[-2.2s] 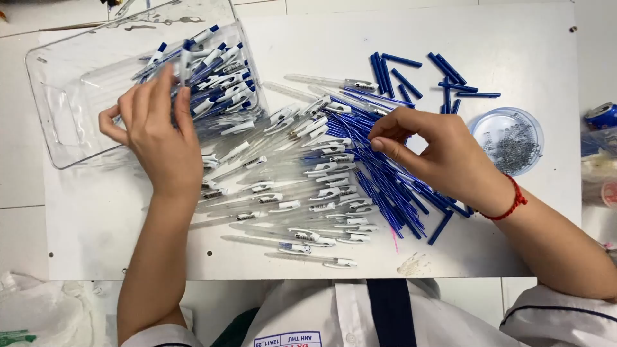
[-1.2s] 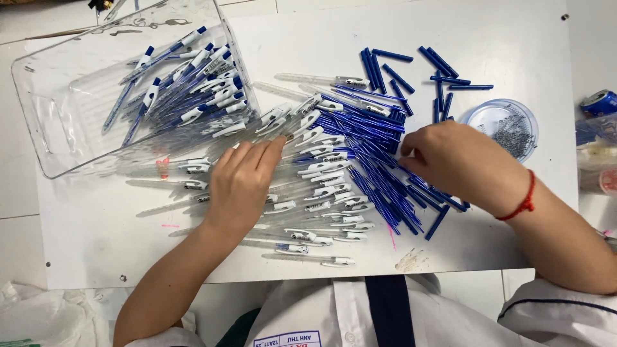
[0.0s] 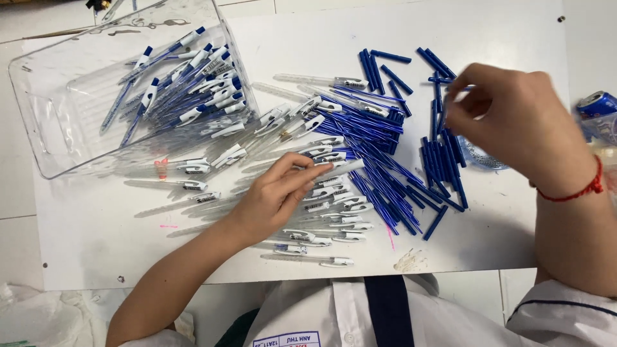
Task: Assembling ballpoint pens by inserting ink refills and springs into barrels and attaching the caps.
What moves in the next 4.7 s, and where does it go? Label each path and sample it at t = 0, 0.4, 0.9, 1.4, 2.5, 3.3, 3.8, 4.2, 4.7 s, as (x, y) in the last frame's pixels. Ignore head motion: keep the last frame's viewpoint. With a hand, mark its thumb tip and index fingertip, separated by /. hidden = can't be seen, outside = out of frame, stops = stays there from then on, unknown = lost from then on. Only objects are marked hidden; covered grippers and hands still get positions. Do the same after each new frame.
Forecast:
clear pen barrel with white clip: (318, 176) (316, 175) (315, 176) (313, 174) (310, 175) (314, 171) (315, 171) (326, 189) (314, 173)
small metal spring: (446, 120) (366, 155) (354, 153) (368, 143) hidden hidden hidden hidden hidden
thin blue ink refill: hidden hidden hidden hidden (377, 168) (372, 151) (355, 158) (323, 189) (311, 174)
left hand: (309, 185)/(329, 164) (310, 185)/(327, 173) (309, 185)/(328, 173) (307, 183)/(324, 171) (301, 179)/(319, 169) (306, 178)/(322, 167) (308, 179)/(325, 168) (320, 195)/(338, 180) (310, 182)/(324, 170)
right hand: (456, 109)/(451, 105) (375, 159)/(364, 151) (360, 160)/(350, 148) (370, 152)/(359, 141) (382, 170)/(381, 167) (389, 159)/(384, 152) (396, 165)/(384, 156) (384, 160)/(383, 157) (388, 124)/(375, 110)

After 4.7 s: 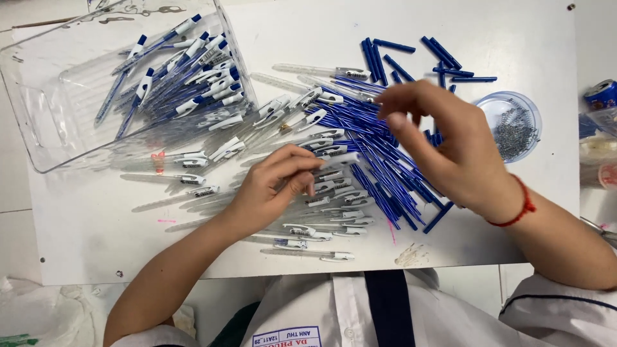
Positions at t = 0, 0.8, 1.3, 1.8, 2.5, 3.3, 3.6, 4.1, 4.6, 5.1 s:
clear pen barrel with white clip: (314, 168) (312, 166) (315, 166) (316, 167) (320, 167) (327, 183) (324, 172) stops
dark blue pen plunger tube: hidden hidden (420, 171) (414, 155) (389, 148) (370, 181) (357, 163) stops
left hand: (310, 177)/(325, 165) (308, 173)/(322, 161) (308, 174)/(323, 162) (312, 177)/(324, 162) (311, 177)/(327, 163) (315, 188)/(334, 173) (315, 179)/(330, 162) (313, 178)/(329, 163) (313, 182)/(327, 167) (314, 184)/(327, 169)
right hand: (392, 117)/(379, 102) (424, 193)/(424, 190) (436, 194)/(437, 193) (421, 166)/(428, 178) (402, 153)/(390, 141) (376, 191)/(355, 160) (377, 173)/(380, 158) (377, 162)/(378, 159) (375, 170)/(372, 164) (373, 168)/(372, 163)

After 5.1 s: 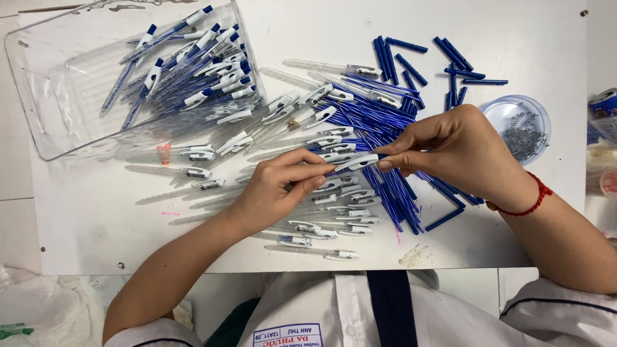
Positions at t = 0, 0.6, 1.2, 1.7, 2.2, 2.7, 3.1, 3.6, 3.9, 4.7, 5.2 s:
clear pen barrel with white clip: (331, 171) (330, 171) (331, 173) (306, 145) (188, 78) hidden hidden hidden hidden hidden hidden
dark blue pen plunger tube: (365, 160) (365, 158) (365, 159) (343, 134) (219, 61) hidden hidden hidden hidden hidden hidden
clear pen barrel with white clip: hidden hidden hidden hidden hidden (307, 164) (306, 166) (306, 156) (307, 159) (311, 177) (298, 184)
small metal spring: hidden hidden hidden hidden hidden hidden hidden hidden (490, 122) (341, 177) hidden
left hand: (323, 181)/(336, 166) (323, 181)/(336, 161) (323, 181)/(335, 163) (300, 154)/(305, 137) (170, 81)/(180, 66) (314, 178)/(317, 167) (314, 177)/(310, 170) (309, 162)/(314, 155) (311, 167)/(318, 158) (332, 189)/(333, 182) (308, 180)/(316, 173)
right hand: (383, 166)/(382, 160) (382, 162)/(380, 159) (380, 166)/(381, 161) (383, 155)/(368, 117) (372, 177)/(353, 158) (403, 157)/(405, 150) (501, 132)/(510, 134) (500, 128)/(498, 139) (504, 116)/(510, 120) (349, 195)/(338, 177) (381, 161)/(373, 154)

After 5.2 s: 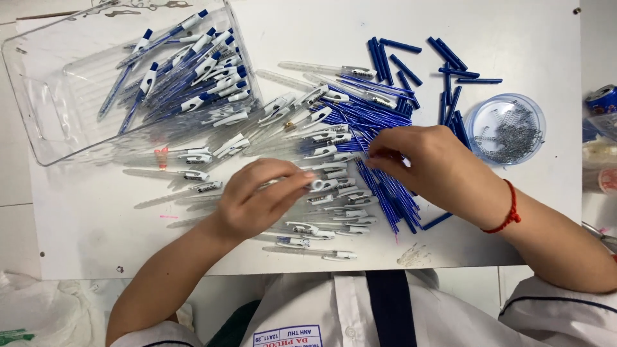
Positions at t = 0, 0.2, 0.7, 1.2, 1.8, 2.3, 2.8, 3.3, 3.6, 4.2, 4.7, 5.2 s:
clear pen barrel with white clip: (294, 188) (286, 190) (303, 181) (301, 176) (302, 177) (302, 181) (297, 183) (299, 170) (306, 171) (309, 174) (318, 182) (313, 181)
thin blue ink refill: hidden hidden (379, 178) (384, 161) (385, 158) (358, 174) (323, 174) (296, 173) (302, 174) (306, 175) (308, 179) (310, 182)
dark blue pen plunger tube: hidden hidden hidden hidden hidden hidden (432, 152) (420, 127) (371, 155) (365, 164) (364, 180) (368, 176)
left hand: (304, 184)/(311, 177) (295, 184)/(302, 176) (318, 175)/(331, 169) (319, 171)/(326, 163) (320, 175)/(325, 166) (320, 184)/(323, 169) (309, 179)/(306, 167) (301, 165)/(305, 157) (318, 183)/(320, 157) (315, 182)/(324, 166) (327, 198)/(334, 179) (325, 193)/(322, 172)
right hand: (377, 164)/(369, 157) (380, 179)/(378, 177) (386, 176)/(388, 176) (445, 151)/(432, 159) (443, 150)/(429, 153) (402, 186)/(381, 168) (434, 147)/(457, 167) (422, 133)/(427, 132) (376, 161)/(358, 144) (371, 175)/(359, 156) (358, 199)/(343, 168) (382, 187)/(381, 181)

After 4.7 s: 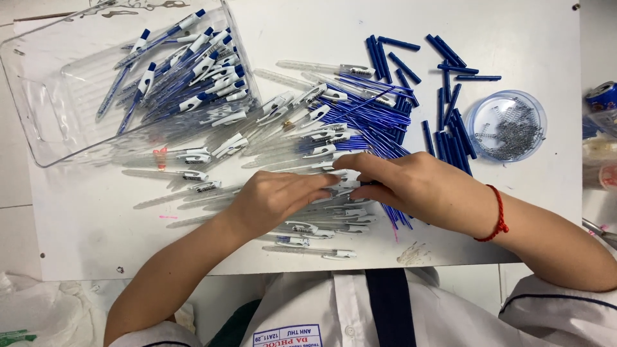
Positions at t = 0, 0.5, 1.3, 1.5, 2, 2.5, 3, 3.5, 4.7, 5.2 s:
clear pen barrel with white clip: (316, 181) (312, 181) (312, 181) (228, 127) (191, 88) hidden hidden hidden hidden hidden
dark blue pen plunger tube: (362, 179) (367, 175) (350, 176) (248, 106) hidden hidden hidden hidden hidden hidden
clear pen barrel with white clip: hidden hidden hidden hidden hidden (323, 176) (335, 165) (332, 162) (337, 164) (336, 164)
left hand: (326, 198)/(333, 179) (324, 193)/(321, 172) (324, 191)/(320, 175) (240, 125)/(226, 114) (185, 88)/(201, 74) (333, 188)/(332, 179) (325, 175)/(324, 168) (323, 175)/(320, 164) (325, 176)/(324, 168) (325, 177)/(324, 169)
right hand: (356, 199)/(341, 168) (380, 186)/(380, 180) (365, 196)/(360, 174) (385, 166)/(378, 136) (361, 203)/(378, 200) (378, 181)/(377, 175) (472, 124)/(510, 125) (483, 126)/(505, 134) (491, 134)/(495, 131) (503, 115)/(514, 132)

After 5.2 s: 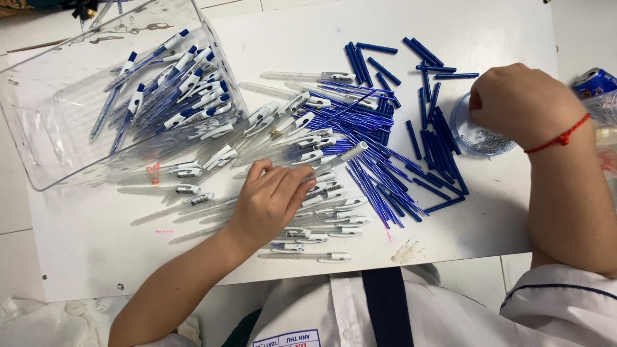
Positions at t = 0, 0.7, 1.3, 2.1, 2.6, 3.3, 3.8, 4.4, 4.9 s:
clear pen barrel with white clip: (324, 168) (324, 167) (323, 168) (323, 169) (324, 170) (324, 170) (319, 175) (312, 170) (310, 174)
small metal spring: hidden hidden hidden (483, 111) (481, 114) (380, 131) (352, 155) hidden hidden
right hand: (485, 109)/(498, 125) (480, 116)/(493, 122) (490, 118)/(487, 122) (493, 113)/(481, 114) (493, 118)/(489, 120) (391, 137)/(380, 124) (361, 158)/(352, 149) (361, 163)/(343, 124) (391, 138)/(389, 132)

